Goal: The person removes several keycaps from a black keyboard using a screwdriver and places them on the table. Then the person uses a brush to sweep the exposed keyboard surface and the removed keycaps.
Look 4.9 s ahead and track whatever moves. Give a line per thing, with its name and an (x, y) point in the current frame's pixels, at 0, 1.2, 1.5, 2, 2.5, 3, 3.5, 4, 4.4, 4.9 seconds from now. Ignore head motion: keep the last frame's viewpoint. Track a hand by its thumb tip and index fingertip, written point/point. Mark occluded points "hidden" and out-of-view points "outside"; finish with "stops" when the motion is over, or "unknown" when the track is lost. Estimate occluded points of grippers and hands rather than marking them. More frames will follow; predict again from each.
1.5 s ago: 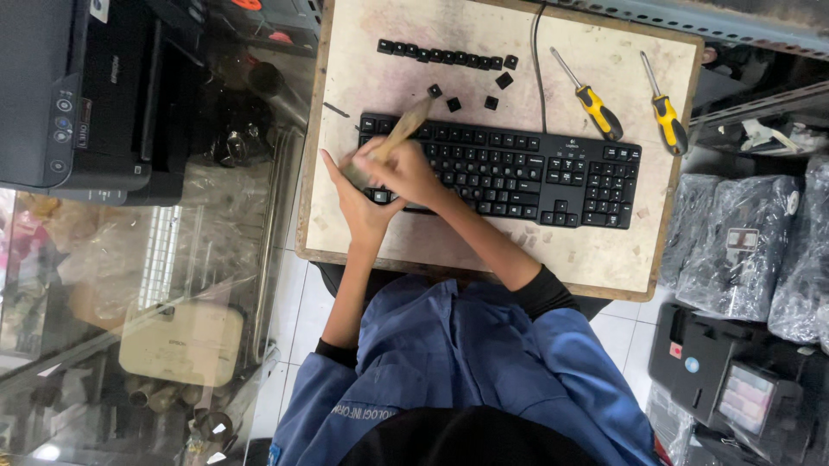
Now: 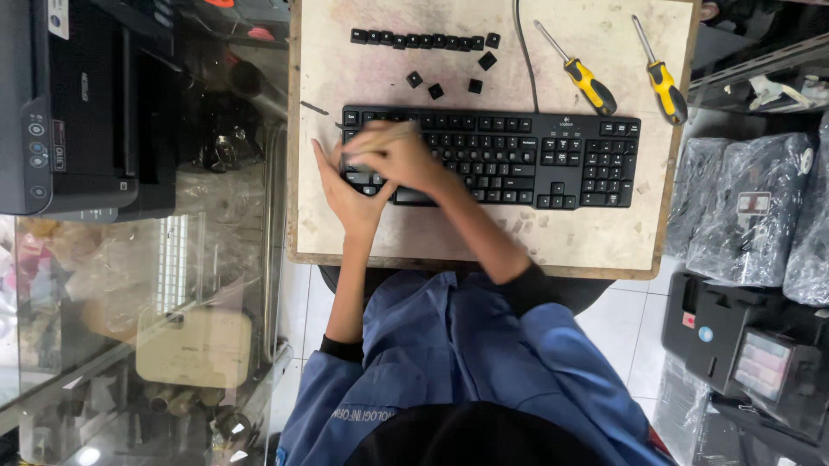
wooden-handled paintbrush: (380, 142) (508, 142) (487, 134) (548, 139) (390, 142) (351, 147) (355, 139) (357, 131) (354, 143) (394, 142)
right hand: (351, 160)/(349, 153) (491, 161)/(510, 154) (453, 155)/(454, 151) (502, 162)/(502, 154) (373, 156)/(374, 156) (335, 176)/(352, 170) (337, 174)/(354, 171) (342, 170)/(358, 157) (330, 175)/(351, 167) (375, 156)/(380, 157)

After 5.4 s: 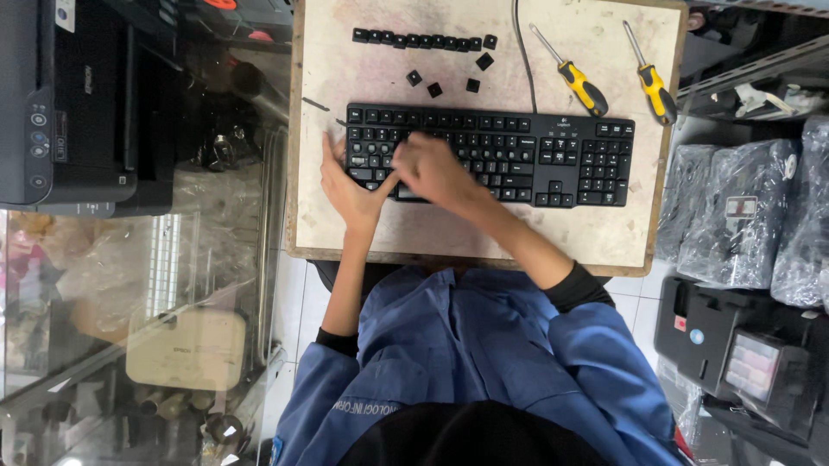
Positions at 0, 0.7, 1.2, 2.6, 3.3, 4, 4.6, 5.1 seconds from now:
wooden-handled paintbrush: (412, 153) (670, 200) (587, 163) (372, 147) (555, 158) (513, 162) (630, 169) (631, 173)
left hand: (406, 172)/(322, 135) (406, 171)/(336, 125) (404, 166)/(339, 126) (395, 164)/(312, 129) (404, 167)/(319, 124) (402, 166)/(320, 127) (406, 138)/(369, 110) (487, 82)/(481, 65)
right hand: (395, 167)/(405, 175) (642, 180)/(648, 190) (540, 158)/(546, 156) (353, 156)/(355, 159) (507, 157)/(502, 155) (474, 158)/(473, 160) (586, 144)/(587, 141) (590, 148)/(591, 144)

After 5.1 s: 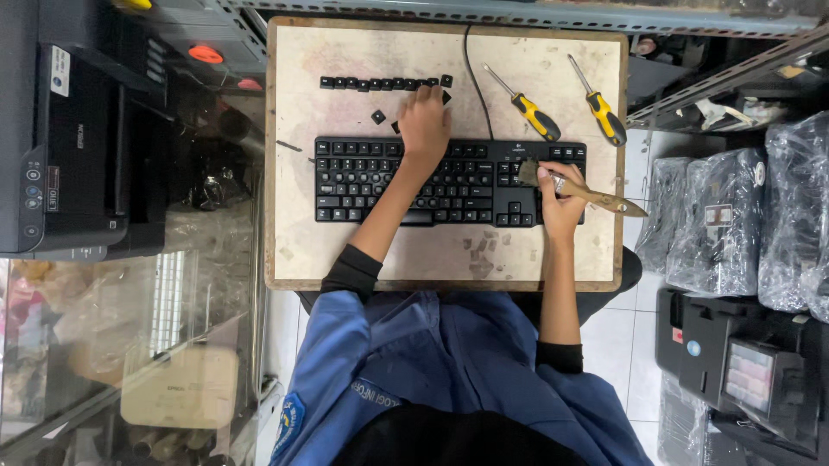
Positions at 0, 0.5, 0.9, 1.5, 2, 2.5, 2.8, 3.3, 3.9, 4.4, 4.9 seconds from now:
wooden-handled paintbrush: (580, 190) (581, 189) (511, 180) (505, 182) (509, 185) (508, 186) (506, 188) (505, 189) (505, 192) (519, 185) (494, 208)
black keycap: (446, 97) (463, 108) (446, 178) (451, 159) (451, 160) (448, 159) (447, 163) (448, 164) (446, 168) stops
left hand: (447, 113)/(439, 99) (467, 117)/(464, 102) (453, 187)/(452, 170) (451, 179)/(447, 155) (441, 167)/(446, 153) (446, 177)/(444, 156) (442, 178)/(442, 160) (448, 180)/(448, 160) (442, 175)/(441, 163) (437, 171)/(436, 157) (442, 176)/(444, 168)
right hand: (541, 169)/(541, 166) (541, 167)/(542, 164) (465, 166)/(464, 166) (461, 170)/(461, 165) (467, 165)/(466, 161) (468, 166)/(465, 158) (465, 170)/(462, 163) (464, 172)/(463, 160) (464, 178)/(453, 176) (496, 165)/(498, 169) (450, 186)/(456, 187)

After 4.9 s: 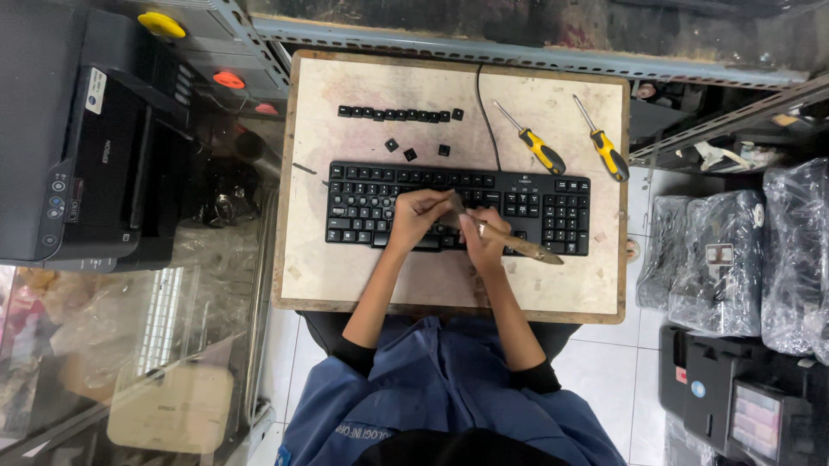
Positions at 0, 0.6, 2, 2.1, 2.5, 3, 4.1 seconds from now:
wooden-handled paintbrush: (503, 237) (530, 209) (501, 228) (523, 206) (570, 213) stops
black keycap: (451, 198) (449, 182) (454, 195) (457, 194) (455, 195) (455, 191) (494, 208)
left hand: (453, 203)/(454, 196) (443, 185)/(446, 174) (450, 199)/(452, 189) (455, 198)/(457, 184) (447, 191)/(449, 188) (449, 192)/(453, 180) (462, 215)/(465, 207)
right hand: (460, 213)/(465, 215) (515, 184)/(503, 199) (462, 199)/(466, 208) (483, 181)/(491, 186) (613, 207)/(636, 204) (543, 207)/(543, 209) (497, 215)/(491, 206)

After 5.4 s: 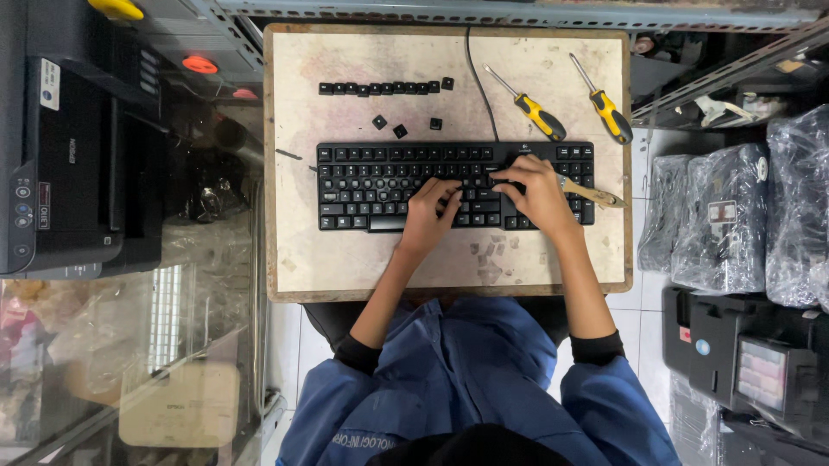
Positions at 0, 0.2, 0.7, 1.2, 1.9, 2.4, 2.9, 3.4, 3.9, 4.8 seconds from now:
wooden-handled paintbrush: (567, 186) (567, 186) (567, 186) (567, 186) (567, 186) (567, 186) (573, 184) (530, 144) (528, 159) (519, 173)
black keycap: (435, 123) (435, 123) (435, 123) (435, 123) (435, 123) (437, 124) (434, 139) (456, 147) stops
left hand: (457, 194)/(460, 185) (456, 193)/(460, 185) (456, 193)/(459, 186) (457, 194)/(459, 186) (444, 168)/(449, 159) (439, 131)/(445, 114) (428, 142)/(435, 127) (452, 151)/(450, 137) (439, 142)/(448, 133) (444, 146)/(455, 140)
right hand: (496, 184)/(494, 178) (494, 183)/(491, 179) (492, 187)/(492, 183) (492, 185)/(490, 180) (490, 191)/(500, 170) (496, 181)/(502, 161) (569, 174)/(608, 137) (512, 151)/(507, 130) (497, 151)/(496, 146) (481, 156)/(478, 138)

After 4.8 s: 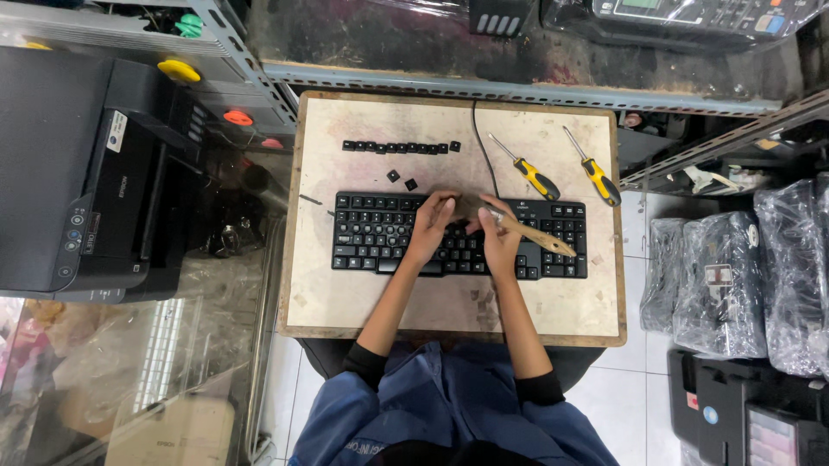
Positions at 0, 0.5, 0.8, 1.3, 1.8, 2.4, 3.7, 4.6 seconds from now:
left hand: (450, 200)/(461, 195) (453, 203)/(462, 197) (457, 208)/(464, 199) (461, 209)/(467, 197) (461, 208)/(467, 195) (456, 205)/(459, 191) (460, 210)/(466, 200) (462, 213)/(469, 202)
right hand: (483, 210)/(481, 195) (476, 214)/(472, 202) (485, 210)/(483, 199) (491, 213)/(483, 199) (483, 218)/(474, 210) (476, 213)/(470, 211) (496, 215)/(489, 207) (517, 213)/(501, 207)

